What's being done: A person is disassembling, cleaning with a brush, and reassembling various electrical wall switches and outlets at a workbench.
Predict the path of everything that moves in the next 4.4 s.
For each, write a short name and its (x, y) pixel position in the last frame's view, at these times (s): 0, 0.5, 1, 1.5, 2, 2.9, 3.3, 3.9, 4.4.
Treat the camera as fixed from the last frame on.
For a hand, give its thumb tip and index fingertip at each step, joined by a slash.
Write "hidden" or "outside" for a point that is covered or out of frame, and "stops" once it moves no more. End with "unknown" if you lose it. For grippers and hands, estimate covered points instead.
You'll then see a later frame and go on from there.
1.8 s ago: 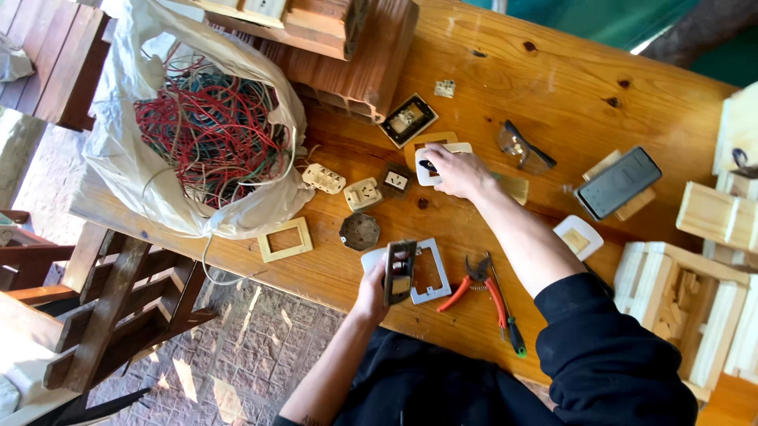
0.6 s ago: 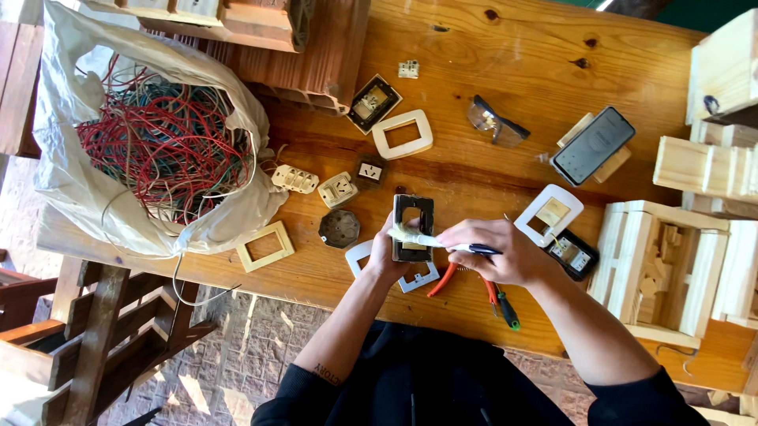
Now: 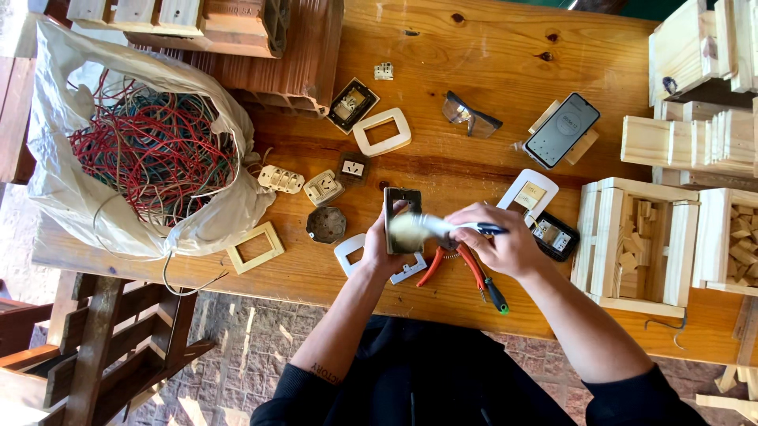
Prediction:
paintbrush with blue-tipped handle: (444, 227) (449, 256) (462, 213) (464, 240) (459, 242) (460, 254) (466, 239) (449, 232) (454, 232)
black switch frame with one beige rocker: (403, 220) (409, 222) (403, 221) (414, 234) (411, 231) (414, 250) (402, 238) (413, 243) (420, 235)
left hand: (388, 205)/(408, 199) (393, 207)/(411, 204) (399, 208)/(411, 202) (403, 207)/(429, 211) (402, 212)/(419, 223) (380, 223)/(418, 207) (380, 216)/(407, 210) (397, 214)/(426, 214) (404, 208)/(437, 209)
right hand: (459, 232)/(451, 223) (467, 249)/(456, 248) (468, 235)/(461, 229) (482, 238)/(471, 239) (483, 232)/(474, 236) (481, 223)/(471, 234) (483, 239)/(477, 240) (457, 252)/(456, 252) (463, 216)/(455, 221)

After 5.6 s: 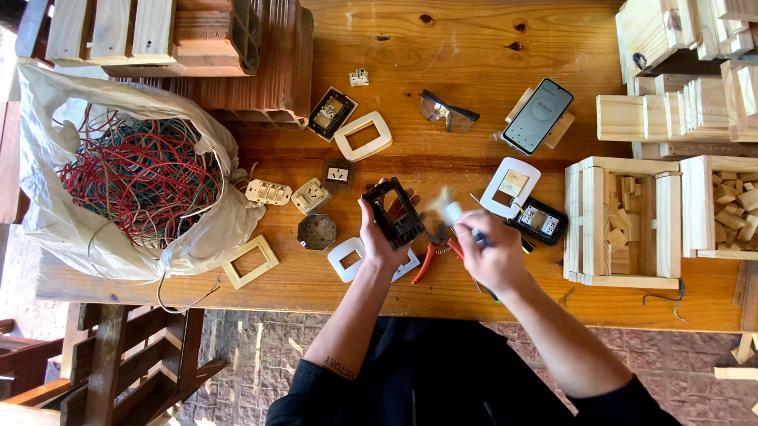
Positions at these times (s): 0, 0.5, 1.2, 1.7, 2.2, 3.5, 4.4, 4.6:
paintbrush with blue-tipped handle: (459, 219) (448, 237) (457, 233) (450, 219) (462, 202) (556, 266) (505, 238) (506, 240)
black switch frame with one beige rocker: (393, 213) (387, 213) (400, 221) (401, 226) (404, 229) (422, 190) stops
white rounded cover plate: (510, 187) (510, 187) (510, 187) (510, 187) (510, 187) (502, 198) (473, 200) (463, 163)
white switch frame with beige module: (513, 183) (513, 183) (513, 183) (513, 183) (513, 183) (504, 194) (463, 197) (453, 198)
left hand: (358, 201)/(385, 181) (352, 201)/(380, 179) (373, 199)/(401, 187) (372, 204)/(403, 191) (379, 207)/(409, 197) (499, 182)/(491, 176) (461, 186)/(463, 170) (448, 167)/(451, 150)
right hand: (462, 227)/(462, 229) (457, 231)/(452, 241) (463, 215)/(460, 223) (456, 209)/(451, 214) (467, 218)/(465, 218) (573, 263)/(560, 266) (515, 226)/(504, 234) (518, 230)/(506, 237)

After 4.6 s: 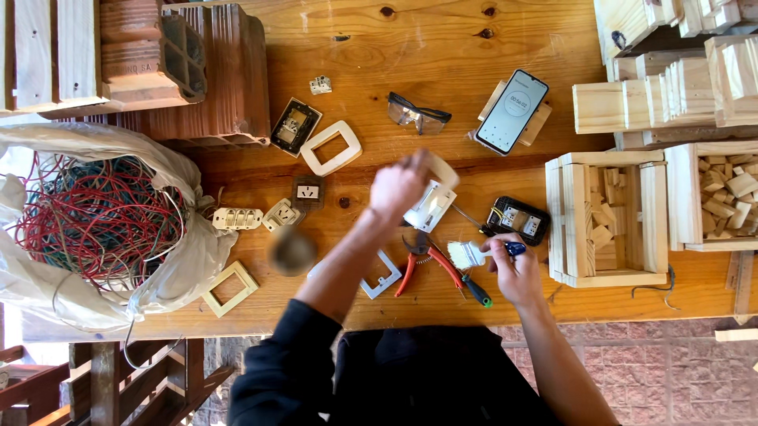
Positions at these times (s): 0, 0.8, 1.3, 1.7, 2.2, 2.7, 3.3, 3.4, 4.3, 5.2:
paintbrush with blue-tipped handle: (484, 252) (450, 234) (481, 239) (499, 274) (463, 221) (455, 216) (402, 230) (385, 248) (392, 268) (435, 276)
white rounded cover plate: (437, 169) (350, 148) (335, 150) stops
brown outlet with white socket: (308, 192) (308, 192) (308, 192) (308, 192) (308, 192) (308, 192) (326, 211) (325, 226) (351, 254) (367, 254)
left hand: (422, 175)/(424, 156) (359, 171)/(348, 123) (372, 161)/(351, 124) (443, 223)/(427, 183) (404, 202)/(373, 188) (349, 200)/(321, 185) (332, 224)/(324, 210) (324, 238)/(317, 222) (328, 240)/(354, 229) (357, 252)/(367, 233)
right hand: (496, 241)/(484, 249) (468, 225)/(458, 233) (498, 232)/(488, 238) (477, 228)/(490, 235) (446, 221)/(459, 218) (437, 212)/(447, 210) (407, 209)/(398, 225) (408, 221)/(396, 237) (416, 262)/(407, 270) (461, 273)/(456, 282)

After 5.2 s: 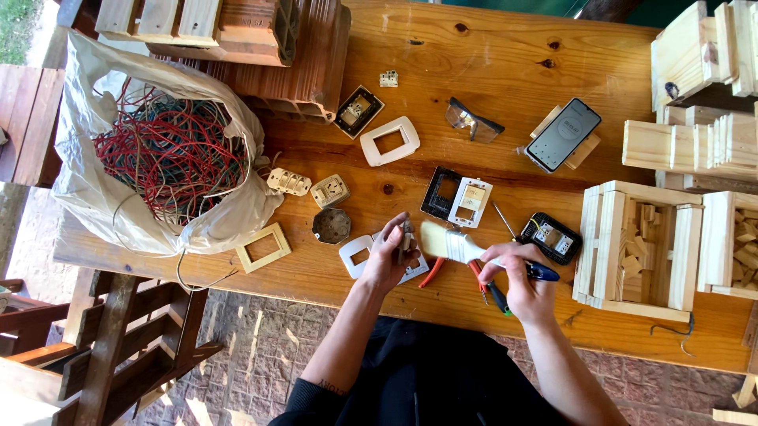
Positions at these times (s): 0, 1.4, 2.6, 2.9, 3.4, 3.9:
paintbrush with blue-tipped handle: (482, 254) (458, 255) (478, 241) (473, 249) (520, 272) (535, 279)
brown outlet with white socket: (406, 235) (416, 236) (409, 222) (417, 221) (403, 184) (409, 186)
left hand: (399, 230)/(407, 218) (401, 226)/(413, 216) (387, 209)/(399, 204) (407, 207)/(415, 210) (389, 176)/(407, 165) (433, 192)/(394, 165)
right hand: (509, 254)/(501, 264) (458, 283)/(462, 286) (485, 262)/(481, 266) (487, 257)/(483, 265) (555, 281)/(540, 289) (566, 285)/(550, 295)

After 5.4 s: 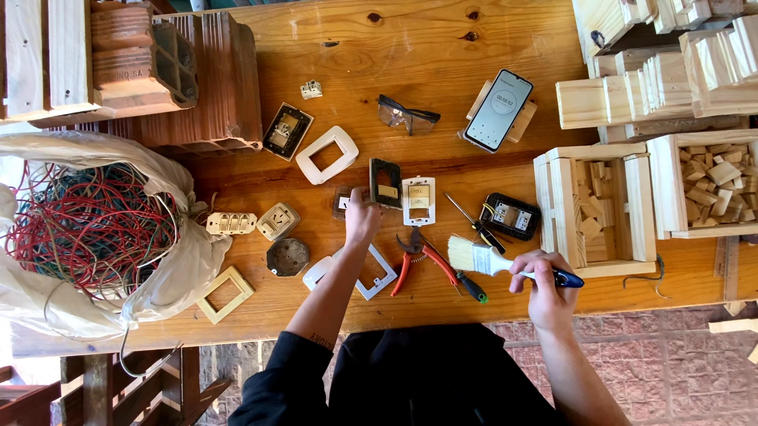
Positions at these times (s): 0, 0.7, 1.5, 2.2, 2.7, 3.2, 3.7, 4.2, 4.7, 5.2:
paintbrush with blue-tipped handle: (507, 265) (549, 290) (540, 273) (501, 274) (506, 252) (500, 196) (522, 241) (484, 246) (481, 244) (495, 248)
black rounded double switch: (510, 217) (510, 217) (506, 217) (455, 206) (453, 197) (455, 200) (445, 201) (447, 202) (448, 199) (440, 201)
yellow and black screwdriver: (480, 228) (480, 228) (480, 228) (487, 215) (493, 204) (470, 224) stops
left hand: (374, 207)/(370, 194) (457, 220)/(459, 209) (500, 212)/(498, 208) (445, 209)/(443, 202) (440, 199)/(437, 192) (443, 202)/(436, 202) (395, 193)/(380, 167) (406, 221)/(388, 197) (367, 205)/(355, 186) (358, 208)/(334, 189)
right hand: (542, 260)/(528, 272) (530, 243)/(534, 265) (501, 236)/(512, 219) (475, 222)/(472, 233) (494, 217)/(496, 214) (524, 199)/(509, 200) (534, 213)/(526, 226) (453, 204)/(465, 196) (454, 201)/(468, 197) (487, 194)/(480, 210)

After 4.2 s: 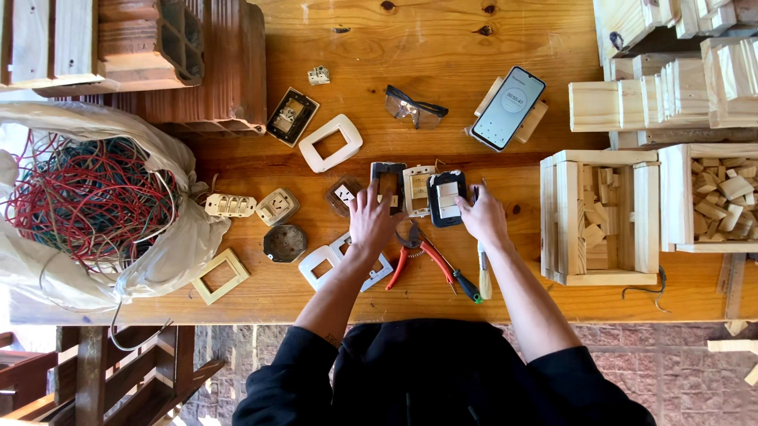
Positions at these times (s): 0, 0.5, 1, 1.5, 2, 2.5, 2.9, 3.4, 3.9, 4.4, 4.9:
paintbrush with blue-tipped handle: (482, 246) (479, 244) (492, 248) (448, 263) (374, 258) (371, 236) (344, 263) (395, 205) (386, 140) (389, 104) (418, 150)
grey rectangular mounting frame: (365, 263) (365, 263) (365, 263) (358, 256) (331, 252) (291, 248) (306, 242) (288, 167) (284, 120) stops
beige outlet plate with black back: (293, 116) (293, 116) (293, 116) (293, 116) (293, 116) (293, 116) (293, 116) (293, 116) (293, 116) (292, 107) (303, 92)
small white switch module: (319, 75) (319, 75) (319, 75) (319, 75) (319, 75) (319, 75) (319, 75) (319, 75) (319, 75) (319, 79) (334, 139)
left hand: (405, 216)/(388, 191) (366, 197)/(355, 176) (357, 199)/(334, 178) (345, 242)/(339, 232) (329, 255)/(326, 250) (298, 261)/(301, 254) (313, 254)/(314, 249) (299, 182)/(304, 182) (307, 158)/(293, 156) (304, 127)/(300, 116) (306, 106)/(299, 109)
right hand: (454, 201)/(467, 194) (455, 198)/(469, 196) (488, 193)/(480, 209) (448, 219)/(434, 245) (390, 273)/(382, 267) (385, 264)/(382, 262) (374, 269)/(363, 272) (427, 215)/(413, 218) (395, 117)/(389, 133) (333, 98)/(323, 75) (336, 146)/(346, 138)

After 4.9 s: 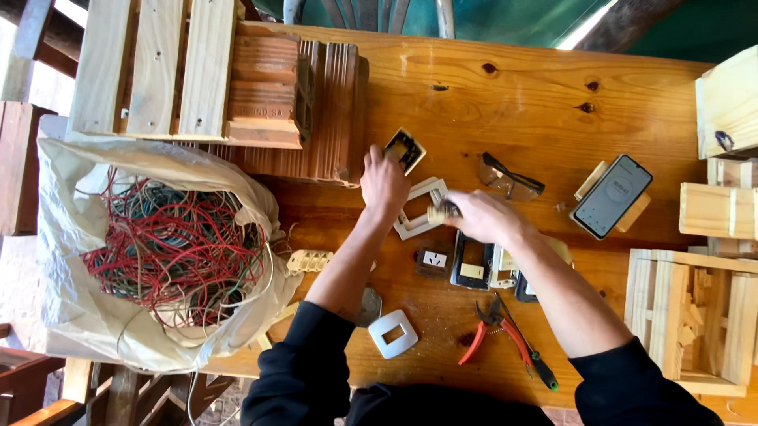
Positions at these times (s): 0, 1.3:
paintbrush with blue-tipped handle: (539, 243) (550, 377)
beige outlet plate with black back: (404, 153) (425, 324)
small white switch module: (439, 212) (526, 307)
left hand: (402, 166)/(394, 167) (425, 311)/(418, 291)
right hand: (446, 223)/(450, 211) (530, 311)/(535, 316)

